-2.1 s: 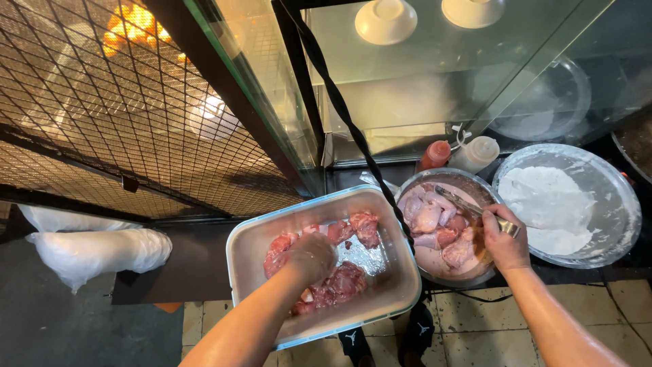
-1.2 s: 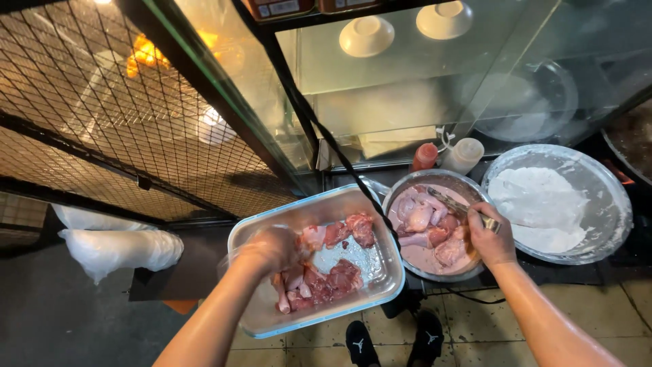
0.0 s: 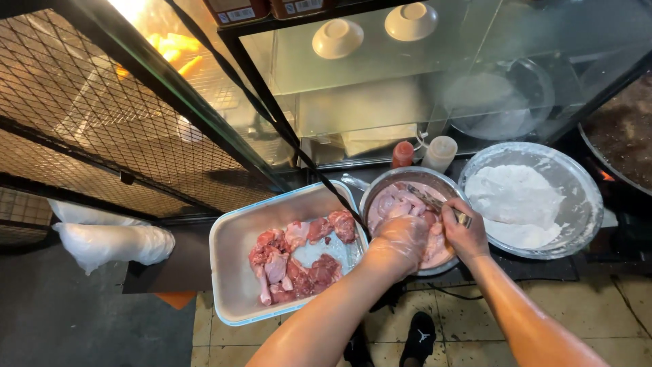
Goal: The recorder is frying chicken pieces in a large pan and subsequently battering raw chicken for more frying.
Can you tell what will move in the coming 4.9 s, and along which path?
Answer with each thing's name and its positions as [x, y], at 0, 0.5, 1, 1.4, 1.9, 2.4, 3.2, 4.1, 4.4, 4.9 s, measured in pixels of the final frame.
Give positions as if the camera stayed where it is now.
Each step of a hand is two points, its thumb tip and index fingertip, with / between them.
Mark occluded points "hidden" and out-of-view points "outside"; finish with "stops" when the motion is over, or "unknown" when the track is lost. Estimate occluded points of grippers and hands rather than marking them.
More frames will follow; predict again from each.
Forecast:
red raw chicken piece: [325, 271] [325, 271] [333, 280] [329, 274] [305, 238] [406, 231] [411, 219] stops
left hand: [423, 238]/[427, 233] [325, 243]/[323, 237] [326, 270]/[326, 271] [334, 279]/[330, 273] [309, 248]/[316, 233] [405, 235]/[403, 243] [285, 263]/[288, 262] [295, 283]/[302, 272] [306, 287]/[319, 282] [316, 294]/[313, 286]

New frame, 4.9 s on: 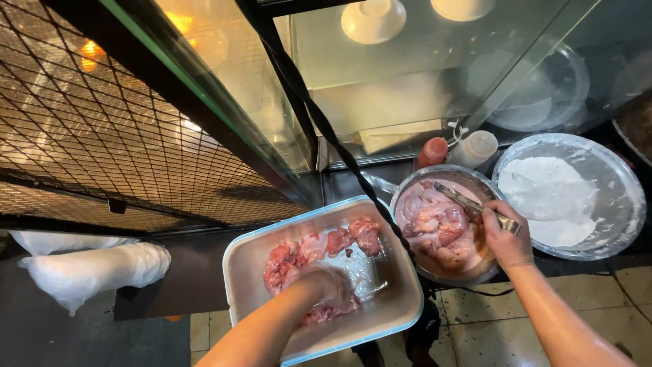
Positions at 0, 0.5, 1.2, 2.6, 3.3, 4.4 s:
dark red raw chicken piece: [338, 298] [344, 268] [353, 256] [353, 256] hidden hidden
raw chicken piece with skin: [313, 247] [313, 247] [310, 243] [455, 257] [447, 248] hidden
left hand: [344, 308]/[338, 297] [345, 276]/[344, 277] [321, 250]/[318, 247] [452, 263]/[449, 265] [421, 250]/[414, 246] [314, 260]/[307, 247]
right hand: [486, 210]/[484, 210] [484, 211]/[482, 210] [482, 212]/[480, 213] [472, 217]/[469, 214] [475, 216]/[471, 213] [486, 214]/[485, 212]

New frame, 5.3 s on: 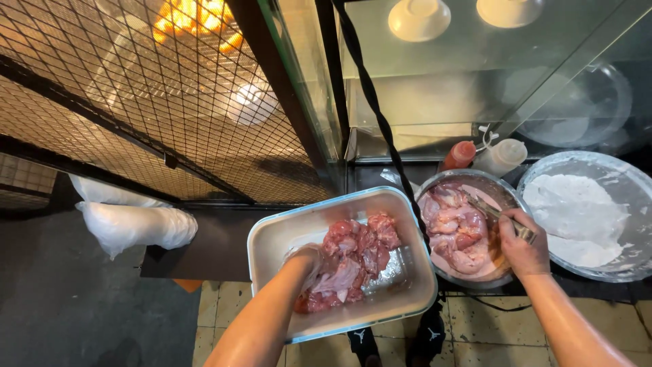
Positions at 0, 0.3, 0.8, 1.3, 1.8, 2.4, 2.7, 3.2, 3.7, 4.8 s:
pink raw chicken piece: hidden hidden hidden hidden hidden hidden hidden [307, 297] [300, 300] [350, 256]
left hand: [333, 271]/[322, 268] [333, 270]/[326, 265] [331, 269]/[325, 260] [347, 279]/[348, 260] [358, 252]/[354, 262] [327, 277]/[312, 271] [318, 245]/[311, 239] [342, 259]/[336, 259] [339, 267]/[335, 269] [352, 262]/[359, 229]

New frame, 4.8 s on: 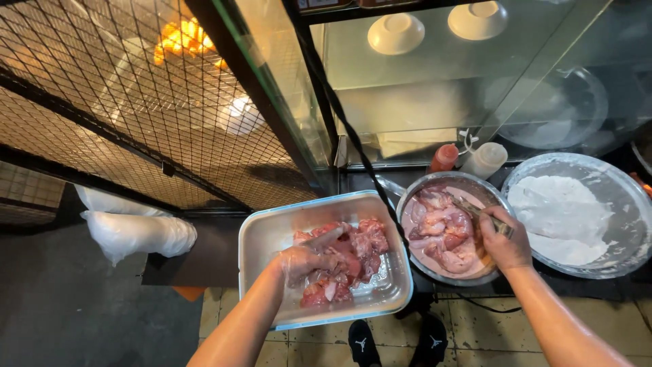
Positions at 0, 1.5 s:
pink raw chicken piece: [338, 260] [423, 240]
left hand: [337, 264]/[346, 233] [335, 247]/[323, 241]

